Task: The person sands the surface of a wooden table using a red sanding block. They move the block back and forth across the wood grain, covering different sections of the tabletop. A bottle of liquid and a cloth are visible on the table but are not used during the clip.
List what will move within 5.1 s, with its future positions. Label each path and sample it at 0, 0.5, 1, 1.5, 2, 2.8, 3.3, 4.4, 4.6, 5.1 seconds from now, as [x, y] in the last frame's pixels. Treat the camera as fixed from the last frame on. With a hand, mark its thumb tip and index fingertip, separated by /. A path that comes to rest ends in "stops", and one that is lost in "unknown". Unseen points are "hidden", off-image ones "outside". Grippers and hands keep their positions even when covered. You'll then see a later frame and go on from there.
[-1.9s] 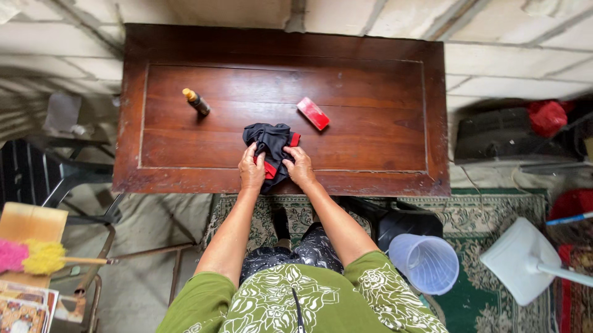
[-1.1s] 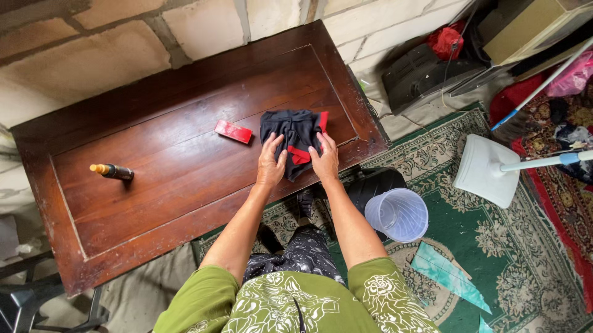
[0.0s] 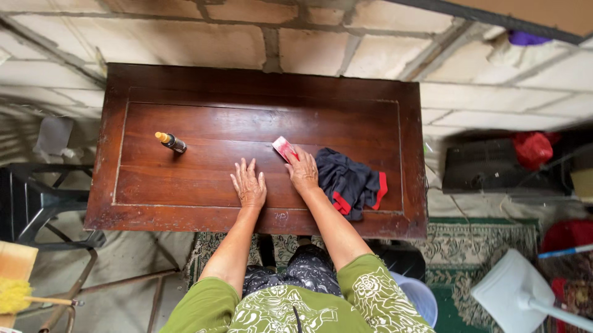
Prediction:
red sanding block: [286, 150] [270, 142] [271, 142] [255, 140] [264, 137] [237, 137] [239, 137] [244, 141] stops
dark bottle with yellow cap: [171, 142] [171, 142] [171, 142] [171, 142] [171, 142] [165, 142] [188, 138] [335, 140] [349, 140] [355, 140]
left hand: [262, 174]/[253, 159] [256, 173]/[235, 161] [252, 174]/[232, 161] [255, 173]/[236, 159] [226, 175]/[208, 160] [185, 149]/[159, 141] [202, 144]/[189, 136] [327, 147]/[330, 135] [341, 146]/[344, 133] [340, 150]/[342, 130]
right hand: [286, 167]/[287, 150] [282, 151]/[273, 144] [287, 151]/[275, 143] [271, 150]/[258, 142] [274, 148]/[266, 140] [233, 147]/[237, 133] [240, 147]/[243, 134] [341, 146]/[343, 139] [353, 146]/[357, 136] [356, 148]/[366, 136]

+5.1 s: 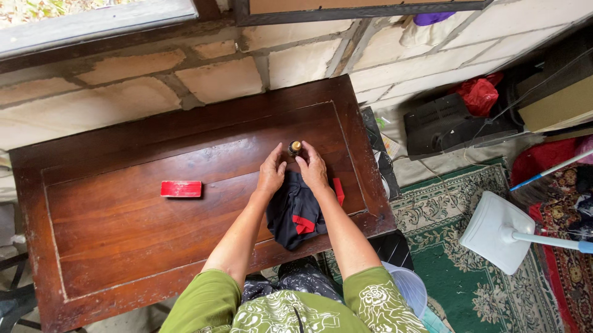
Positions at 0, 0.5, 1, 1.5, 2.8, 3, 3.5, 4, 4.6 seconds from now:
red sanding block: [181, 189] [181, 189] [181, 189] [186, 184] [204, 171] [227, 144] [182, 138] [201, 123] [227, 122]
left hand: [284, 163]/[279, 144] [248, 178]/[239, 161] [186, 212]/[170, 199] [169, 223]/[151, 212] [169, 202]/[148, 193] [169, 190]/[149, 181] [167, 181]/[144, 173] stops
right hand: [298, 157]/[304, 142] [289, 167]/[303, 154] [216, 189]/[217, 171] [201, 190]/[188, 183] [224, 178]/[207, 170] [243, 155]/[231, 143] [202, 142]/[182, 134] [223, 137]/[202, 122] [230, 136]/[228, 120]

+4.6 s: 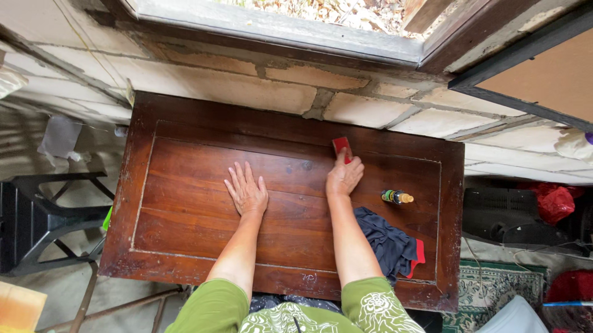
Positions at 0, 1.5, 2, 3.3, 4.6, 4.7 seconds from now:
red sanding block: [343, 150] [294, 166] [323, 189] [305, 197] [271, 191] [249, 190]
left hand: [261, 178]/[245, 162] [260, 181]/[249, 163] [255, 204]/[245, 185] [300, 207]/[300, 187] [279, 197]/[268, 186] [260, 193]/[245, 182]
right hand: [337, 162]/[342, 148] [299, 182]/[297, 165] [324, 205]/[325, 187] [335, 216]/[346, 201] [327, 201]/[333, 186] [325, 202]/[330, 186]

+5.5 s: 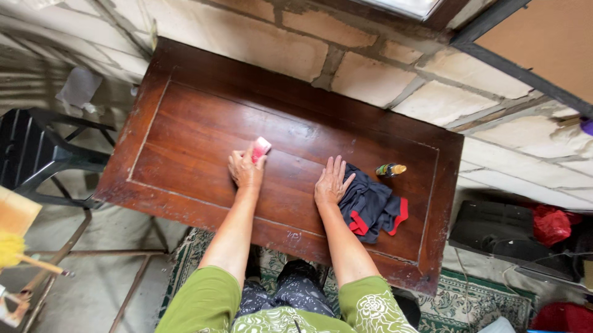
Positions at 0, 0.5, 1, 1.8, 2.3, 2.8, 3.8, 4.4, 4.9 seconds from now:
red sanding block: [258, 151] [226, 172] [253, 202] [232, 203] [254, 208] [236, 211] [230, 203] [257, 210] [208, 200]
left hand: [265, 159]/[254, 143] [237, 180]/[223, 163] [257, 211]/[250, 192] [233, 213]/[234, 194] [254, 220]/[249, 193] [196, 216]/[178, 204] [192, 222]/[180, 205] [192, 224]/[180, 205] [183, 225]/[165, 208]
right hand: [324, 171]/[331, 158] [306, 197]/[317, 182] [308, 208]/[320, 195] [306, 209]/[318, 195] [291, 208]/[303, 193] [249, 221]/[242, 210] [245, 218]/[235, 205] [266, 222]/[261, 211] [227, 214]/[214, 200]

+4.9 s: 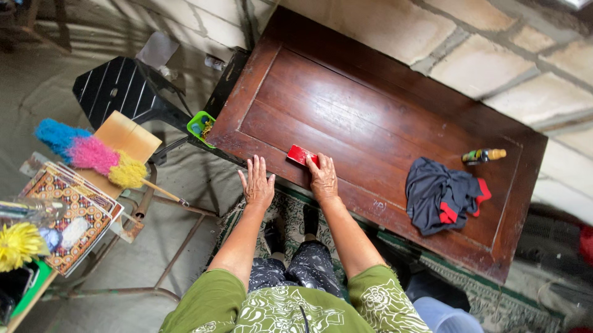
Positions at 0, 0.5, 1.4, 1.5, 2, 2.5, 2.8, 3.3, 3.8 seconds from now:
red sanding block: [302, 156] [285, 154] [248, 140] [246, 142] [255, 123] [262, 112] [252, 123] [262, 103] [270, 74]
left hand: [273, 176]/[261, 157] [267, 177]/[252, 162] [238, 170]/[223, 156] [234, 167]/[220, 152] [239, 160]/[226, 143] [236, 153]/[224, 137] [238, 142]/[227, 126] [245, 126]/[235, 111] [241, 122]/[231, 105]
right hand: [316, 172]/[309, 157] [301, 167]/[290, 153] [262, 154]/[252, 137] [264, 157]/[251, 141] [269, 140]/[260, 120] [273, 130]/[266, 112] [268, 140]/[256, 121] [278, 119]/[267, 101] [280, 92]/[275, 76]

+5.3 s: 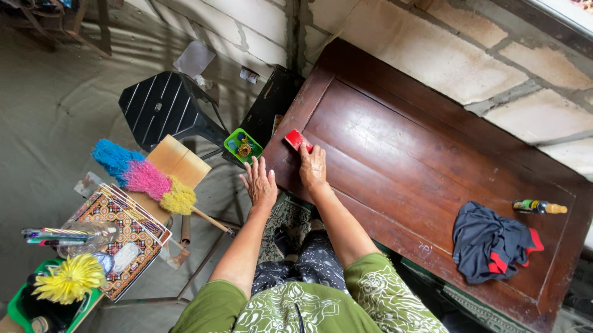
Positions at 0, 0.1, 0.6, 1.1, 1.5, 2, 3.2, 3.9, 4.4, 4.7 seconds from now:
red sanding block: [298, 142] [295, 148] [293, 154] [323, 172] [331, 171] [404, 205] [388, 210] [361, 190] [314, 167] [296, 154]
left hand: [272, 172]/[261, 157] [272, 172]/[260, 157] [276, 176]/[264, 161] [287, 178]/[277, 162] [306, 183]/[296, 167] [338, 196]/[328, 179] [344, 208]/[335, 189] [314, 190]/[303, 174] [283, 170]/[272, 155] [274, 160]/[264, 147]
right hand: [308, 158]/[302, 142] [307, 166]/[301, 150] [305, 173]/[299, 154] [335, 190]/[329, 171] [341, 191]/[337, 172] [411, 227]/[409, 208] [399, 230]/[394, 211] [371, 208]/[367, 191] [326, 183]/[320, 167] [310, 171]/[302, 153]

